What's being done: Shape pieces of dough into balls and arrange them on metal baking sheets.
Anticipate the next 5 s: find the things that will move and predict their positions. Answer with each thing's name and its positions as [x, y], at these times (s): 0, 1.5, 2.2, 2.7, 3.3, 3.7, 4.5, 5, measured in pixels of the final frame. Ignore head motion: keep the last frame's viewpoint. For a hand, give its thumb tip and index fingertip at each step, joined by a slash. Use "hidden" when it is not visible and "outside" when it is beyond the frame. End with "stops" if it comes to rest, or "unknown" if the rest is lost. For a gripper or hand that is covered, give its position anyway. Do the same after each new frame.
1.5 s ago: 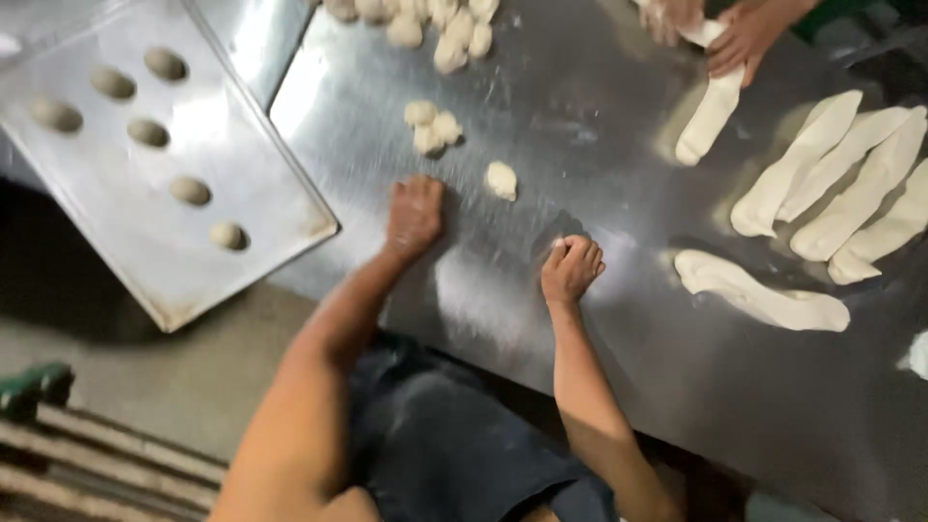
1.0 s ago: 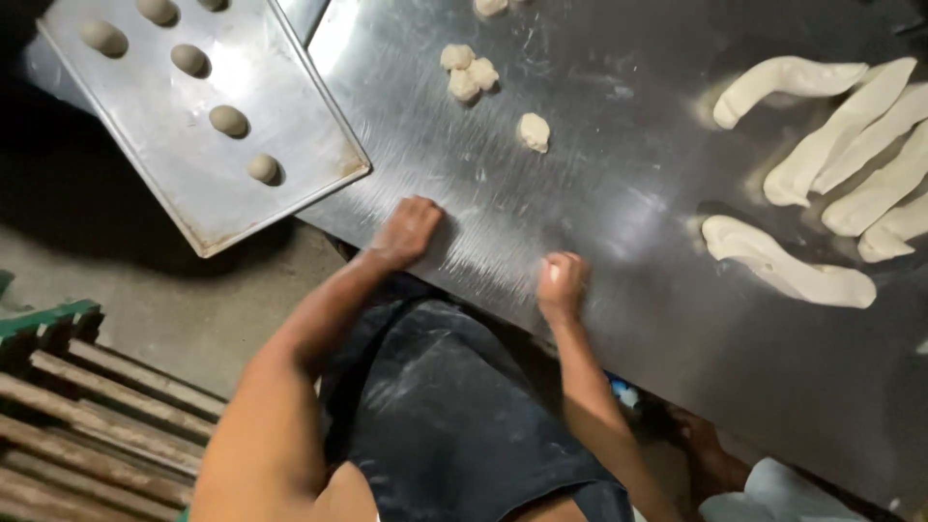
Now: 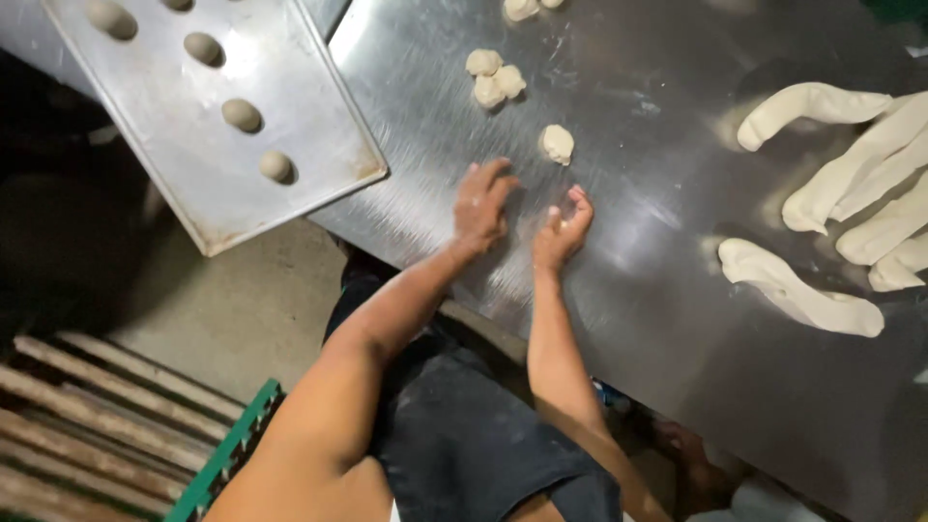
dough ball: [486, 206] [170, 120] [166, 102] stops
dough ball: [563, 220] [269, 58] stops
dough ball: [509, 81] [509, 81] [508, 84] [455, 176] [399, 216] [506, 230] [542, 230] [506, 197]
dough ball: [557, 144] [557, 144] [529, 89] [470, 198] [585, 270] [558, 240] [597, 221] [649, 227]
left hand: [499, 198]/[511, 181] [210, 117]/[176, 76] [281, 125]/[262, 100] [452, 180]/[452, 161] [423, 220]/[423, 208] [526, 237]/[528, 222] [558, 227]/[563, 216] [525, 195]/[529, 180]
right hand: [561, 208]/[569, 190] [281, 92]/[276, 52] [520, 83]/[522, 60] [461, 196]/[469, 173] [567, 258]/[578, 258] [550, 240]/[554, 229] [590, 217]/[594, 207] [639, 216]/[652, 208]

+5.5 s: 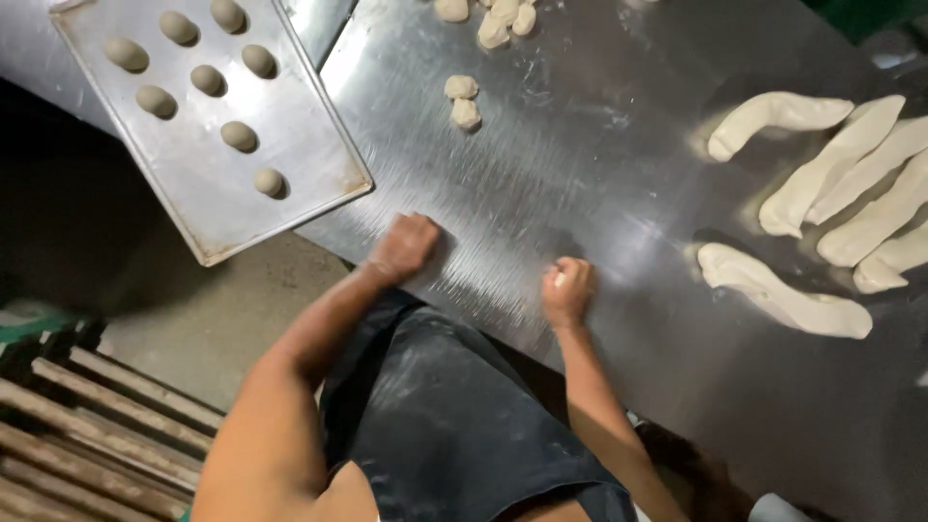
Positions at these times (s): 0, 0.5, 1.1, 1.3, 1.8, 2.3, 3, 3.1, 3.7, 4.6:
dough ball: [412, 239] [481, 212] [455, 225] [437, 258] [196, 216] [172, 174] stops
dough ball: [564, 280] [528, 207] [533, 229] [492, 246] [313, 177] [236, 130] [278, 132] stops
dough ball: [465, 113] [465, 113] [465, 113] [465, 113] [465, 113] [465, 113] [422, 151] [406, 178] [351, 239] [414, 219]
dough ball: [461, 88] [461, 88] [461, 88] [461, 88] [461, 88] [461, 88] [440, 136] [426, 167] [539, 301] [577, 268]
left hand: [435, 246]/[437, 232] [498, 214]/[501, 203] [471, 220]/[476, 201] [447, 258]/[458, 233] [225, 223]/[207, 199] [192, 183]/[169, 170] [281, 182]/[269, 157] [358, 186]/[349, 157] [377, 238]/[381, 227] [446, 213]/[439, 208]
right hand: [555, 267]/[560, 260] [525, 204]/[527, 192] [527, 218]/[544, 203] [486, 242]/[500, 220] [319, 188]/[317, 162] [243, 144]/[239, 121] [403, 133]/[414, 121] [402, 158]/[416, 157] [520, 275]/[529, 277] [563, 249]/[570, 255]

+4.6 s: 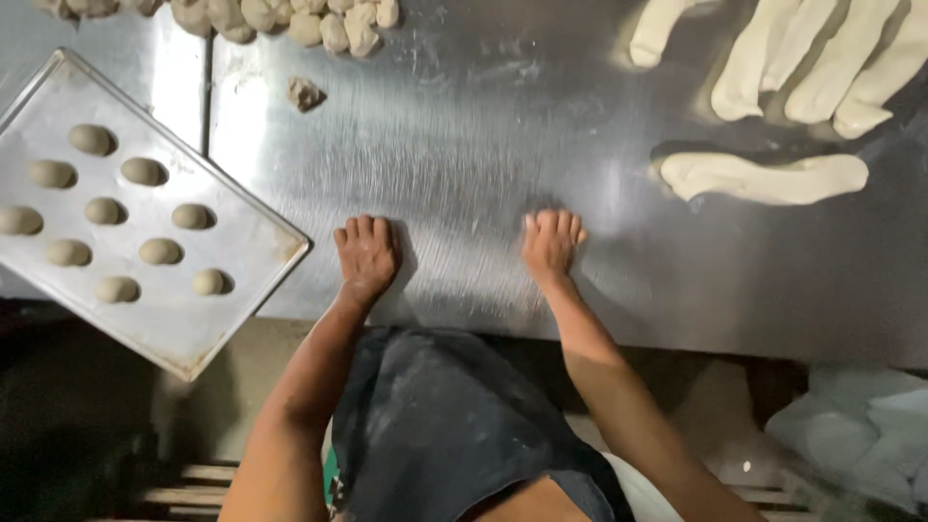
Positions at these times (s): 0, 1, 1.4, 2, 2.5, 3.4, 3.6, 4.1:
dough ball: [368, 246] [395, 212] [456, 221] [441, 186] [379, 221] [293, 274] [263, 292] [273, 278]
dough ball: [551, 233] [570, 225] [507, 190] [531, 168] [579, 213] [399, 204] [302, 239] [268, 234]
left hand: [393, 233]/[385, 230] [414, 200]/[407, 186] [471, 215]/[472, 203] [457, 183]/[458, 171] [411, 221]/[408, 201] [286, 296]/[261, 285] [240, 316]/[207, 309] [223, 304]/[201, 303]
right hand: [525, 225]/[535, 228] [557, 212]/[562, 206] [507, 184]/[505, 174] [521, 163]/[524, 149] [569, 206]/[574, 191] [403, 217]/[399, 191] [304, 247]/[291, 227] [265, 245]/[252, 226]

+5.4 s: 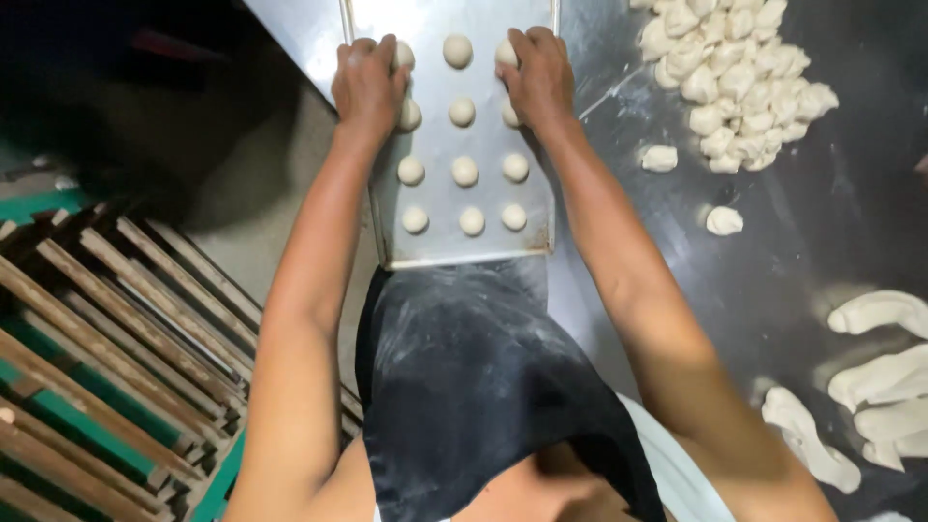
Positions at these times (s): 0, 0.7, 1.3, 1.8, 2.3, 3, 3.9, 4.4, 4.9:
metal baking sheet with dough balls: [461, 123] [461, 123] [461, 123] [461, 123] [461, 123] [470, 115] [394, 189] [147, 295] outside
dough ball: [397, 55] [383, 57] [373, 58] [373, 58] [373, 58] [373, 58] [291, 195] hidden hidden
dough ball: [509, 54] [506, 50] [505, 47] [505, 47] [505, 47] [505, 47] [422, 92] hidden hidden
dough ball: [407, 115] [407, 115] [407, 115] [407, 115] [407, 115] [407, 115] [327, 334] outside hidden
dough ball: [512, 112] [512, 112] [512, 112] [512, 112] [512, 112] [512, 112] [460, 257] outside hidden
dough ball: [410, 170] [410, 170] [410, 170] [410, 170] [410, 170] [410, 170] [346, 284] [107, 505] hidden
dough ball: [515, 167] [515, 167] [515, 167] [515, 167] [515, 167] [515, 167] [486, 328] outside hidden
dough ball: [415, 219] [415, 219] [415, 219] [415, 219] [415, 219] [415, 219] [373, 342] outside outside
dough ball: [513, 216] [513, 216] [513, 216] [513, 216] [513, 216] [513, 216] [501, 325] [345, 456] outside
left hand: [408, 76]/[392, 45] [438, 90]/[394, 30] [444, 195]/[390, 146] [465, 203]/[427, 153] [465, 215]/[425, 162] [384, 252]/[394, 252] [361, 451]/[353, 405] outside outside
right hand: [500, 70]/[512, 36] [471, 100]/[507, 36] [465, 196]/[503, 143] [365, 76]/[402, 9] [345, 83]/[376, 9] [571, 260]/[583, 248] [565, 268]/[566, 253] [461, 355]/[456, 335] [345, 464]/[335, 446]

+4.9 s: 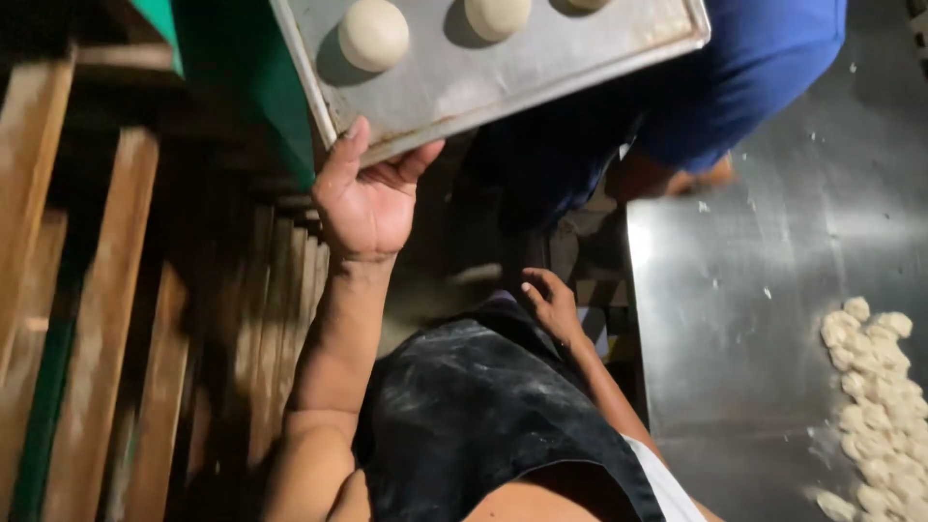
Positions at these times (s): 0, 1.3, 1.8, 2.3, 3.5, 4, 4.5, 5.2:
stack of empty metal baking sheets: hidden hidden hidden hidden [656, 123] [571, 135] [588, 243] [521, 348]
right hand: [524, 285]/[526, 272] outside outside [546, 181]/[560, 161] [553, 206]/[562, 228] [530, 226]/[507, 221] [486, 292]/[483, 272] [422, 341]/[436, 322]

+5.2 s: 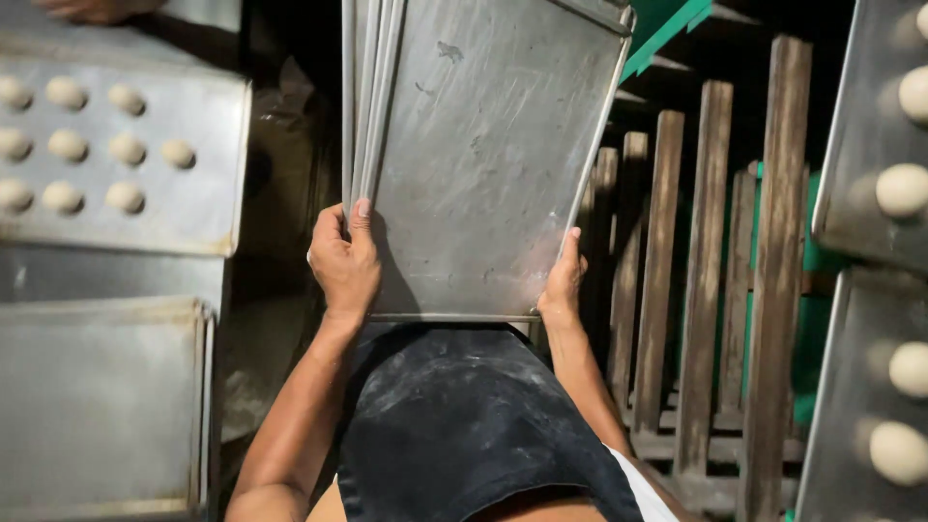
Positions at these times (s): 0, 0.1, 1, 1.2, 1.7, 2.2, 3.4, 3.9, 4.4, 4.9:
stack of empty metal baking sheets: [476, 152] [488, 152] [584, 163] [584, 167] [489, 173] [372, 220] [359, 272] [354, 262] [344, 288] [344, 288]
small dough piece: hidden hidden hidden hidden hidden [169, 26] [228, 156] [320, 120] [392, 120] outside
small dough piece: hidden hidden hidden hidden hidden hidden hidden hidden [382, 169] [514, 162]
left hand: [360, 200]/[356, 213] [373, 200]/[367, 210] [473, 215]/[454, 211] [481, 226]/[462, 224] [406, 240]/[405, 253] [371, 320]/[396, 324] [381, 371]/[396, 350] [427, 346]/[422, 338] [384, 165]/[346, 162] [538, 126]/[520, 132]
right hand: [576, 230]/[546, 235] [585, 235]/[553, 237] [682, 265]/[652, 254] [693, 255]/[656, 251] [616, 187]/[622, 226] [427, 150]/[478, 161] [248, 201]/[230, 168] [318, 161]/[288, 159] [362, 122]/[352, 126] outside

